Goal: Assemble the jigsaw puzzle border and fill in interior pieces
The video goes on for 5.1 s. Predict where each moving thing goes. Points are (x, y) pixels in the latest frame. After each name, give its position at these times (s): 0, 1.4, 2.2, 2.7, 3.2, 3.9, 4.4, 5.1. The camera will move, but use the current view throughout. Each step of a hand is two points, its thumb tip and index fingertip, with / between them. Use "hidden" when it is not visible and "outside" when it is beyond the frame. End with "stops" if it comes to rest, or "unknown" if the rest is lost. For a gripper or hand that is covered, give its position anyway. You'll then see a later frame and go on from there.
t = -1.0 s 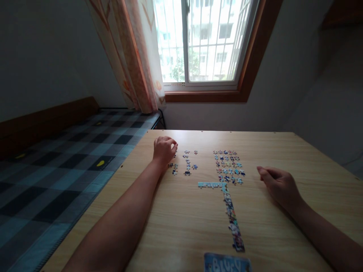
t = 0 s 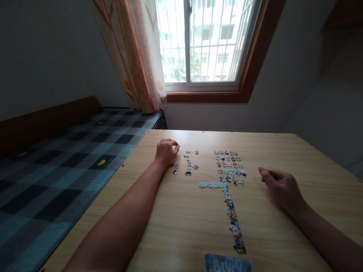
light blue jigsaw edge piece: (189, 168) (188, 168) (188, 167) hidden hidden (208, 201) (207, 203) (206, 194)
left hand: (178, 145)/(178, 147) (185, 166)/(192, 168) (184, 168)/(190, 169) (181, 169)/(186, 171) (180, 172)/(183, 172) (207, 203)/(212, 202) (203, 203)/(210, 205) (204, 193)/(205, 191)
right hand: (259, 170)/(262, 181) (260, 169)/(265, 182) (259, 169)/(265, 183) (260, 169)/(265, 182) (261, 168)/(265, 182) (262, 169)/(265, 182) (257, 175)/(269, 190) (213, 194)/(211, 197)

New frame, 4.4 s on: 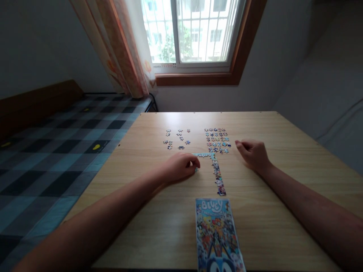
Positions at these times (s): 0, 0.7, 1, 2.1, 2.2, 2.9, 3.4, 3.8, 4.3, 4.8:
light blue jigsaw edge piece: (196, 169) (194, 162) (193, 160) stops
left hand: (193, 168)/(198, 170) (194, 161)/(195, 160) (194, 160)/(194, 158) (185, 157)/(192, 157) stops
right hand: (236, 142)/(245, 154) (200, 160)/(199, 162) (198, 160)/(197, 162) (197, 158)/(197, 161) (197, 158)/(197, 161) (194, 158)/(194, 161) (198, 152)/(197, 154) (208, 145)/(205, 147) (222, 134)/(219, 135) (258, 124)/(252, 124)

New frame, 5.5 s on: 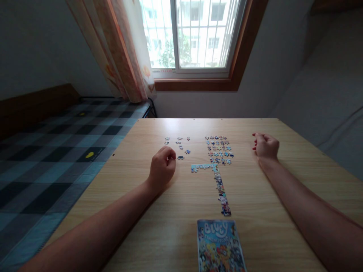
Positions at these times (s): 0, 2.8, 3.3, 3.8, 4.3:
blue and white jigsaw piece: (181, 147) (181, 147) (180, 147) (180, 147) (190, 159)
left hand: (171, 159)/(173, 162) (163, 147)/(167, 150) (178, 149)/(183, 150) (179, 149)/(181, 150) (191, 157)/(191, 158)
right hand: (256, 134)/(253, 134) (250, 135)/(248, 136) (249, 134)/(246, 135) (247, 135)/(244, 135) (246, 135)/(243, 136)

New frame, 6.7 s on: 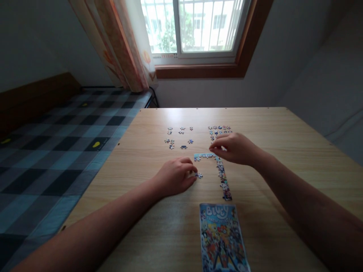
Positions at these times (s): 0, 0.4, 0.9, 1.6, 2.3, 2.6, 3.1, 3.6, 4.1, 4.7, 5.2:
blue and white jigsaw piece: (200, 175) (199, 177) (186, 169) (179, 154) (178, 150) stops
pale blue patterned jigsaw piece: (170, 129) (170, 129) (170, 129) (170, 129) (170, 129) (170, 129) (167, 130) (183, 126) (193, 154) (194, 156) (196, 160)
left hand: (195, 177)/(197, 175) (196, 178)/(197, 177) (182, 168)/(183, 170) (178, 156)/(178, 158) (176, 151)/(179, 149) (165, 130)/(167, 129) (166, 131)/(167, 130) (183, 130)/(183, 127) (192, 155)/(193, 152) (195, 157)/(193, 155) (187, 159)/(194, 158)
right hand: (214, 149)/(212, 151) (243, 125)/(241, 126) (237, 129)/(236, 129) (236, 129)/(236, 129) (237, 128)/(235, 129) (236, 127)/(235, 129) (236, 127)/(234, 129) (239, 128)/(237, 129) (217, 141)/(215, 142) (199, 160)/(196, 160) (201, 159)/(198, 160)

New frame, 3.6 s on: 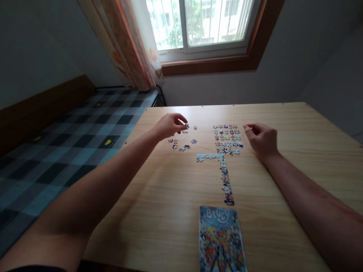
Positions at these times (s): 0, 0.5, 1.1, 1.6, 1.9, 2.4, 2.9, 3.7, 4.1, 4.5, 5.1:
pale blue patterned jigsaw piece: (187, 125) (195, 155) (196, 156) (197, 160) (197, 162) stops
left hand: (186, 129)/(187, 126) (194, 156)/(196, 152) (196, 158)/(195, 156) (189, 159)/(196, 158) (189, 163)/(199, 159) (189, 165)/(200, 161) (188, 164)/(199, 160) (186, 163)/(195, 159) (183, 161)/(188, 167) (181, 160)/(188, 165) (169, 149)/(176, 146)
right hand: (246, 127)/(244, 128) (221, 142)/(218, 143) (201, 161)/(197, 161) (204, 160)/(200, 161) (201, 165)/(199, 167) (200, 165)/(198, 167) (209, 153)/(207, 153) (252, 122)/(256, 115) (253, 124)/(255, 117) (255, 128)/(255, 119) (252, 133)/(249, 125)

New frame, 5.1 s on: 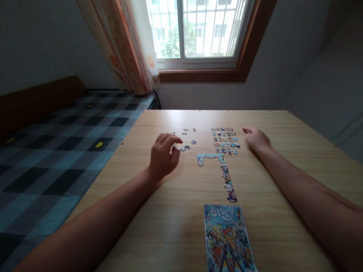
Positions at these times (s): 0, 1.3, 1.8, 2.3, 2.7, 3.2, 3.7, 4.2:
multicolored jigsaw piece: (174, 141) (174, 141) (173, 141) (177, 137) (191, 138) (200, 166) (202, 169) (201, 166)
left hand: (172, 147)/(179, 144) (164, 130)/(164, 129) (174, 144)/(174, 141) (178, 140)/(175, 139) (191, 144)/(191, 140) (198, 172)/(200, 165) (199, 173)/(202, 170) (198, 169)/(199, 165)
right hand: (247, 135)/(243, 128) (242, 132)/(241, 128) (242, 132)/(242, 127) (242, 132)/(241, 127) (242, 132)/(242, 127) (243, 132)/(243, 127) (246, 133)/(243, 129) (227, 144)/(221, 145)

